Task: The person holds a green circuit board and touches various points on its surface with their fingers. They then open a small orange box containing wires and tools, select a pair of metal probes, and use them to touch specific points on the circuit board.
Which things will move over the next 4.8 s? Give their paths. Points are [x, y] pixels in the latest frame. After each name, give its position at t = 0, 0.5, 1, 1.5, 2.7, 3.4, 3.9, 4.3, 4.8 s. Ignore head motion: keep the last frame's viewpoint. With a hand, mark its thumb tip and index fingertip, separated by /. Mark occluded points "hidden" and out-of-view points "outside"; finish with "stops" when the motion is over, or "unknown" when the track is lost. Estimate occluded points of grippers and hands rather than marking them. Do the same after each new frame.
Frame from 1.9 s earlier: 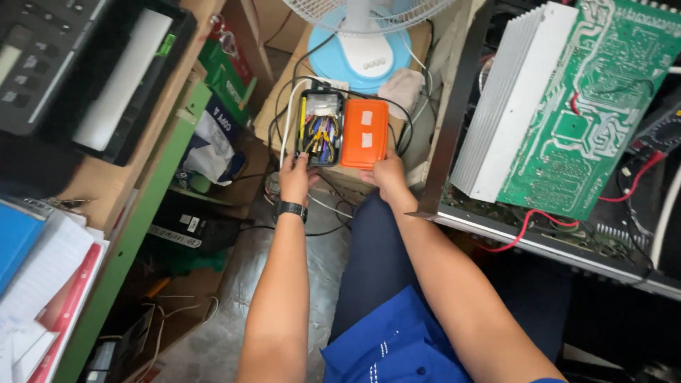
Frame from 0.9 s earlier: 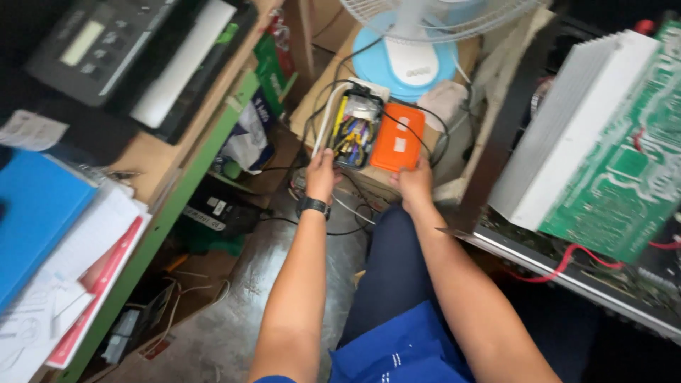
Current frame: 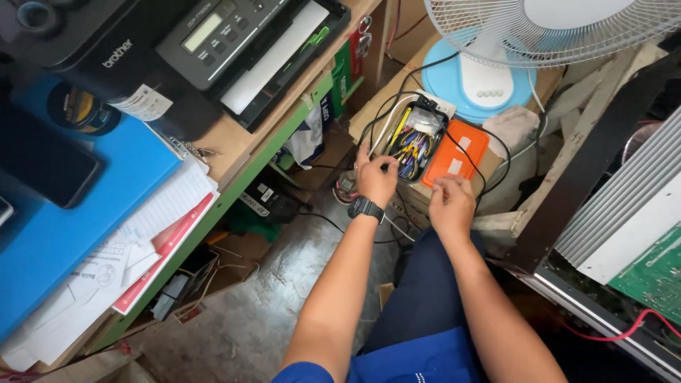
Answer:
left hand: [397, 162]/[394, 160] [385, 160]/[385, 150] [378, 160]/[377, 148] [373, 163]/[377, 158] [386, 161]/[384, 159] [376, 152]/[374, 147] [389, 155]/[381, 153] [386, 154]/[380, 157] [388, 178]/[381, 178]
right hand: [435, 186]/[436, 178] [430, 189]/[429, 180] [430, 189]/[428, 180] [430, 189]/[427, 181] [426, 188]/[422, 181] [424, 186]/[421, 179] [425, 186]/[421, 179] [424, 186]/[422, 180] [422, 190]/[420, 184]

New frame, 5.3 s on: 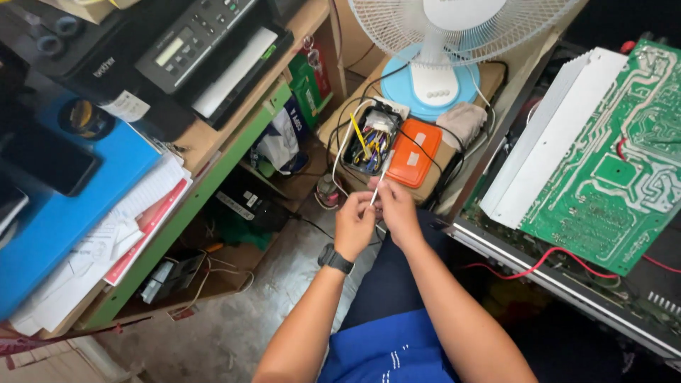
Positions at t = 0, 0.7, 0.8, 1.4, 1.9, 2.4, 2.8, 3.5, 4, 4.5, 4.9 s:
slim silver craft knife: [380, 181] [387, 192] [385, 192] [384, 192] [381, 196] [388, 238] [553, 317] [572, 298] [564, 286] [595, 267] [620, 195]
small translucent knife cap: [388, 159] [393, 168] [391, 168] [390, 166] [386, 170] [381, 211] [426, 206] hidden hidden hidden hidden
yellow utility knife: [359, 134] [352, 126] [352, 126] [356, 131] [355, 138] [357, 148] stops
left hand: [371, 208]/[374, 194] [377, 154]/[358, 141] [373, 154]/[358, 142] [345, 148]/[348, 140] [352, 150]/[353, 138] [386, 214]/[391, 189] [416, 184]/[418, 174] [573, 281]/[564, 275] [552, 263]/[547, 266] [510, 207]/[519, 215] [519, 176]/[506, 151]
right hand: [379, 181]/[370, 179] [387, 189]/[382, 190] [385, 188]/[380, 188] [384, 187]/[379, 188] [382, 192]/[379, 191] [387, 247]/[381, 236] [558, 330]/[539, 309] [574, 304]/[559, 287] [566, 299]/[567, 284] [591, 276]/[579, 263] [628, 212]/[619, 185]

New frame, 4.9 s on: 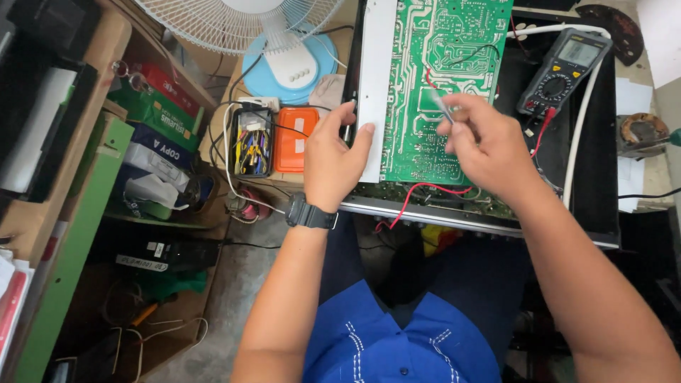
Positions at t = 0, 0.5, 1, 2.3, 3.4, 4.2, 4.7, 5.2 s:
slim silver craft knife: [448, 113] [430, 110] [443, 114] stops
left hand: [368, 126]/[351, 106] [385, 136]/[355, 106] [392, 147]/[353, 105] stops
right hand: [460, 126]/[444, 105] [426, 112]/[416, 105] [422, 112]/[413, 113] [424, 112]/[407, 112] stops

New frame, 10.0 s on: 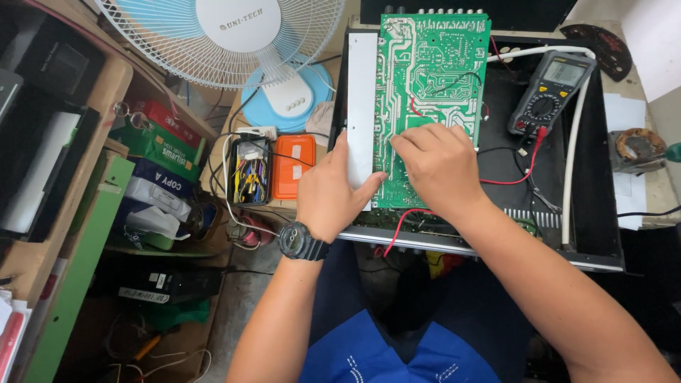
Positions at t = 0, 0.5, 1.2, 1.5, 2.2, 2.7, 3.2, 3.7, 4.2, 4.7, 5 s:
slim silver craft knife: [430, 141] [430, 142] [430, 142] [431, 142] [429, 142] [430, 143] [432, 144] [432, 143] [431, 143] [410, 149] [408, 154]
right hand: [409, 142]/[397, 143] [409, 141]/[397, 144] [409, 142]/[398, 145] [410, 142]/[399, 145] [408, 141]/[397, 145] [408, 144]/[399, 147] [409, 147]/[399, 145] [409, 146]/[399, 144] [408, 145]/[398, 144] [411, 155]/[400, 142] [411, 163]/[410, 155]

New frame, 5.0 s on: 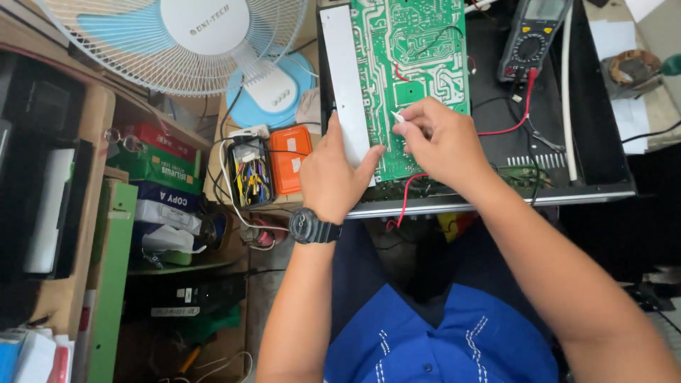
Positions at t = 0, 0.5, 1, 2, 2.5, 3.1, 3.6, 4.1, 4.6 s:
right hand: [406, 128]/[404, 121] [395, 133]/[401, 127] [392, 131]/[384, 122] [391, 127]/[383, 120] stops

